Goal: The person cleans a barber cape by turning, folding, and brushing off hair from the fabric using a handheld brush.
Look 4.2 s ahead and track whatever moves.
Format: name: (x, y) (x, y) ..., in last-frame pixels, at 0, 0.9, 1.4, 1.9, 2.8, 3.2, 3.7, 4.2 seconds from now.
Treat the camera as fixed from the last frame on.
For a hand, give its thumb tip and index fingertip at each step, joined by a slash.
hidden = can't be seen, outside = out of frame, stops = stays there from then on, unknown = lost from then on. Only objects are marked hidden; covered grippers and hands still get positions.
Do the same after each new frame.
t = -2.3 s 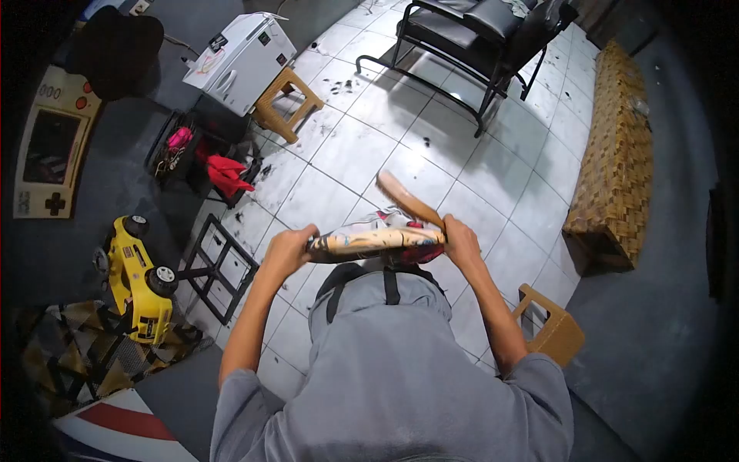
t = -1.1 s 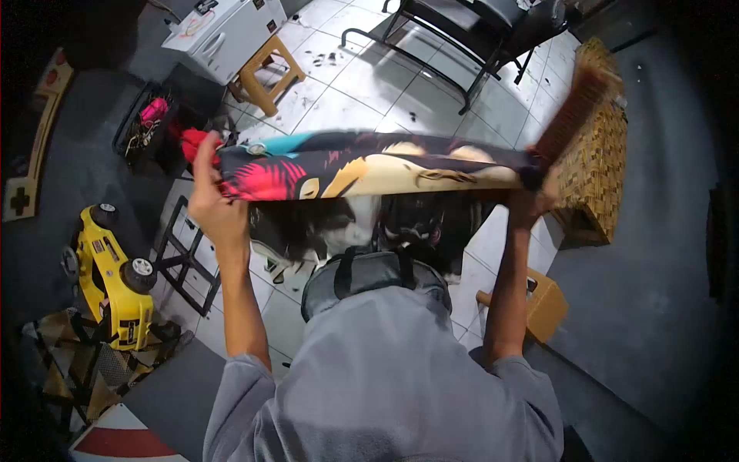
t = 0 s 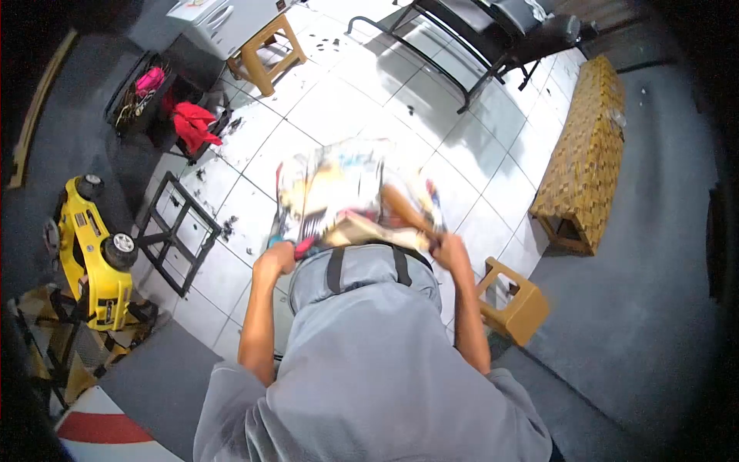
patterned barber cape: (352, 199) (379, 209) (385, 197) (347, 197) (362, 229) (415, 227) (443, 209) (445, 206)
wooden hand brush: (406, 213) (538, 131) (523, 146) (423, 144) (596, 234) (556, 160) (484, 122) (461, 134)
left hand: (286, 260)/(288, 256) (326, 186)/(304, 164) (316, 197)/(279, 166) (334, 244)/(354, 215) (211, 221)/(229, 201) (353, 202)/(370, 189) (440, 235)/(450, 228) (450, 236)/(452, 234)
right hand: (435, 246)/(430, 236) (491, 246)/(469, 206) (455, 227)/(478, 196) (396, 230)/(399, 207) (529, 257)/(532, 257) (483, 226)/(481, 194) (448, 214)/(457, 193) (466, 226)/(468, 211)

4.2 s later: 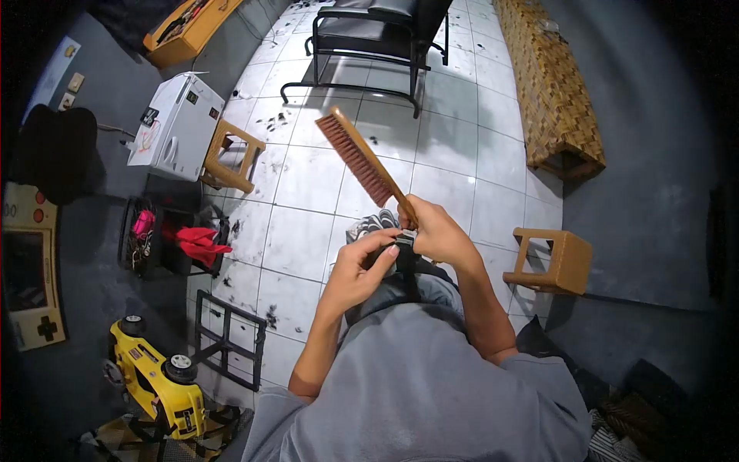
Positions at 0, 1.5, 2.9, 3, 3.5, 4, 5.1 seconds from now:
patterned barber cape: (381, 229) (361, 249) (371, 243) (373, 242) (365, 256) (355, 255) (372, 246)
wooden hand brush: (363, 162) (357, 210) (428, 169) (448, 170) (344, 219) (348, 211) (419, 159)
left hand: (394, 252)/(399, 248) (365, 258)/(369, 255) (357, 245)/(359, 248) (360, 248)/(361, 248) (359, 247)/(370, 246) (364, 247)/(365, 240) (360, 252)/(363, 247)
right hand: (413, 233)/(407, 220) (378, 263)/(379, 250) (413, 214)/(413, 220) (416, 210)/(416, 213) (381, 256)/(379, 246) (380, 257)/(379, 253) (413, 223)/(415, 217)

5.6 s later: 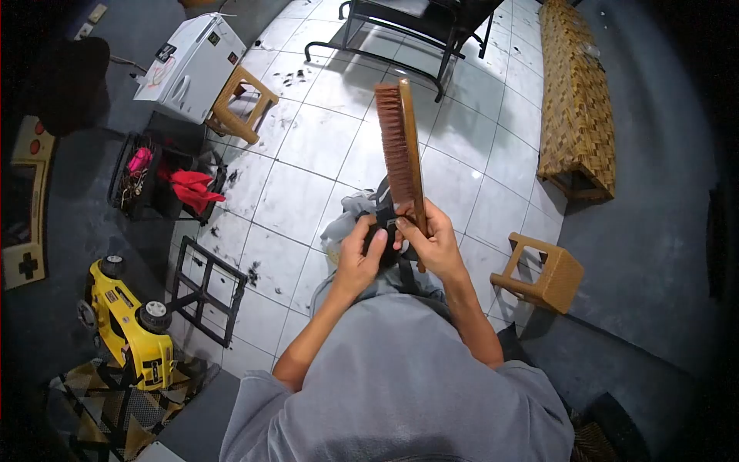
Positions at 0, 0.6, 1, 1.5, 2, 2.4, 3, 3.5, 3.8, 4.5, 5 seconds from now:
patterned barber cape: (367, 222) (358, 223) (358, 220) (402, 207) (399, 203) (386, 196) (388, 171) (415, 235) (414, 227) (390, 177) (338, 201)
wooden hand brush: (402, 148) (366, 173) (387, 162) (528, 119) (530, 109) (583, 108) (676, 124) (609, 64) (481, 71) (409, 193) (352, 191)
left hand: (386, 231)/(386, 226) (387, 234)/(383, 227) (402, 241)/(392, 228) (365, 227)/(364, 205) (360, 217)/(347, 198) (299, 174)/(308, 153) (223, 129)/(182, 101) (314, 256)/(258, 169) (379, 198)/(383, 190) (289, 127)/(288, 118) (201, 163)/(197, 159)
right hand: (401, 222)/(399, 215) (404, 221)/(404, 216) (399, 227)/(399, 221) (478, 177)/(480, 175) (483, 167)/(481, 166) (532, 152)/(525, 149) (608, 162)/(599, 148) (560, 125)/(553, 119) (479, 122)/(478, 128) (427, 211)/(430, 222) (378, 215)/(382, 220)

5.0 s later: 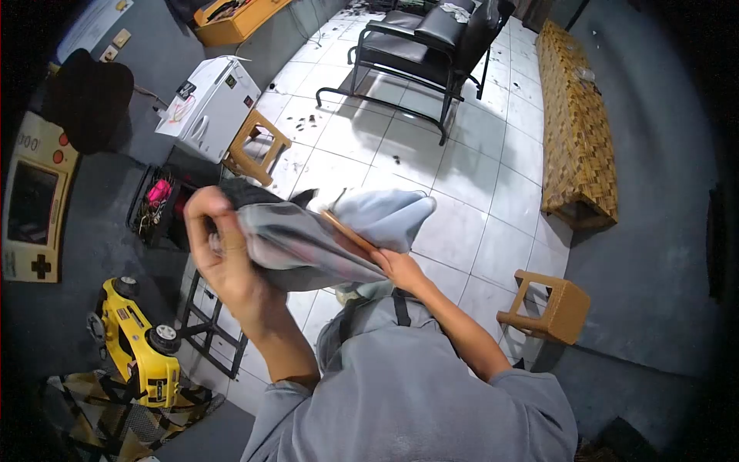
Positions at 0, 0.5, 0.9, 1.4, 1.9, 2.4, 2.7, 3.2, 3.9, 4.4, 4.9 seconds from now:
patterned barber cape: (318, 240) (291, 236) (230, 235) (285, 218) (299, 194) (305, 201) (338, 215) (308, 235) (301, 249) (341, 231) (286, 245)
wooden hand brush: (352, 234) (380, 150) (389, 256) (399, 216) (418, 145) (393, 260) (416, 159) (403, 264) (387, 256) (414, 161) (405, 267)
left hand: (223, 209)/(221, 206) (250, 190)/(249, 173) (166, 193)/(165, 171) (274, 170)/(263, 106) (253, 145)/(174, 87) (238, 144)/(152, 103) (268, 174)/(204, 118) (216, 200)/(189, 158) (203, 226)/(187, 170) (286, 202)/(258, 149) (196, 241)/(148, 209)
right hand: (375, 256)/(380, 261) (389, 223)/(374, 248) (402, 269)/(412, 276) (345, 240)/(341, 242) (426, 188)/(417, 211) (404, 269)/(408, 271) (432, 200)/(418, 225) (414, 272)/(415, 272) (395, 262)/(405, 269) (431, 218)/(407, 244) (416, 277)/(419, 275)

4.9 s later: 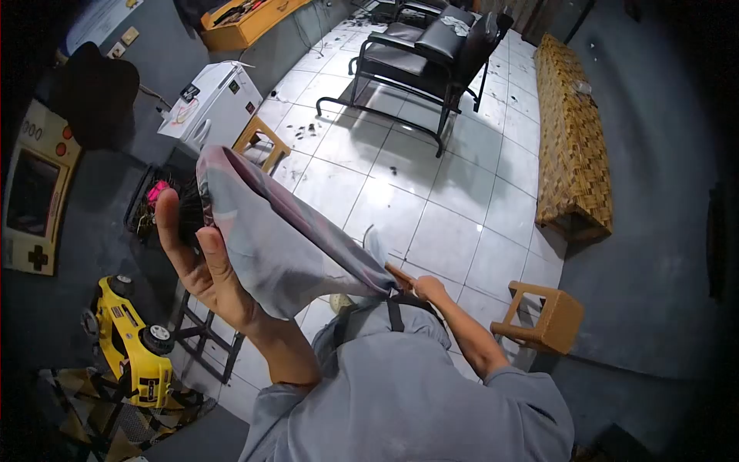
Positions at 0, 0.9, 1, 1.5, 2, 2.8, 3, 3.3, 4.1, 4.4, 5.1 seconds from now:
patterned barber cape: (289, 237) (297, 208) (312, 209) (290, 229) (359, 203) (336, 202) (311, 212) (336, 200) (336, 222) (317, 230) (321, 215)
wooden hand brush: (400, 275) (391, 228) (388, 174) (380, 173) (369, 172) (339, 155) (367, 185) (390, 212) (368, 192) (375, 153) (388, 165)
left hand: (206, 228)/(160, 196) (256, 183)/(200, 127) (283, 182)/(232, 117) (238, 201)/(175, 147) (342, 188)/(313, 117) (308, 171)/(273, 104) (266, 162)/(218, 108) (306, 188)/(285, 115) (297, 176)/(290, 157) (239, 192)/(230, 177) (300, 158)/(292, 139)
right hand: (410, 284)/(414, 283) (409, 247)/(414, 261) (410, 211)/(402, 237) (401, 281)/(404, 277) (382, 240)/(373, 251) (377, 240)/(370, 273) (377, 283)/(380, 282) (411, 233)/(413, 247) (369, 251)/(376, 238) (382, 220)/(388, 216) (372, 274)/(374, 278)

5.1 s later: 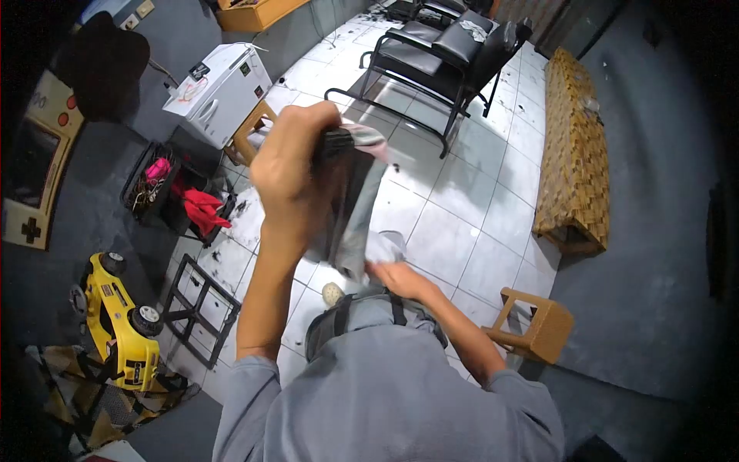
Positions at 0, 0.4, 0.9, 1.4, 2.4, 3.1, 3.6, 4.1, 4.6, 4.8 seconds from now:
patterned barber cape: (352, 202) (354, 229) (348, 184) (372, 198) (309, 222) (241, 238) (231, 254) (204, 260) (228, 247) (264, 249)
wooden hand brush: (406, 160) (411, 167) (389, 271) (365, 222) (387, 261) (347, 229) (291, 185) (354, 245) (316, 237) (369, 267)
left hand: (334, 141)/(333, 119) (360, 149)/(343, 151) (320, 138)/(341, 105) (353, 155)/(370, 135) (255, 164)/(249, 127) (192, 185)/(210, 172) (218, 214)/(230, 190) (176, 244)/(203, 193) (212, 185)/(232, 183) (236, 172)/(268, 163)
right hand: (377, 268)/(377, 272) (427, 218)/(418, 238) (397, 276)/(404, 283) (377, 240)/(376, 240) (398, 272)/(404, 277) (365, 279)/(377, 286) (301, 239)/(298, 255) (366, 269)/(372, 278) (319, 253)/(317, 249) (381, 275)/(392, 278)

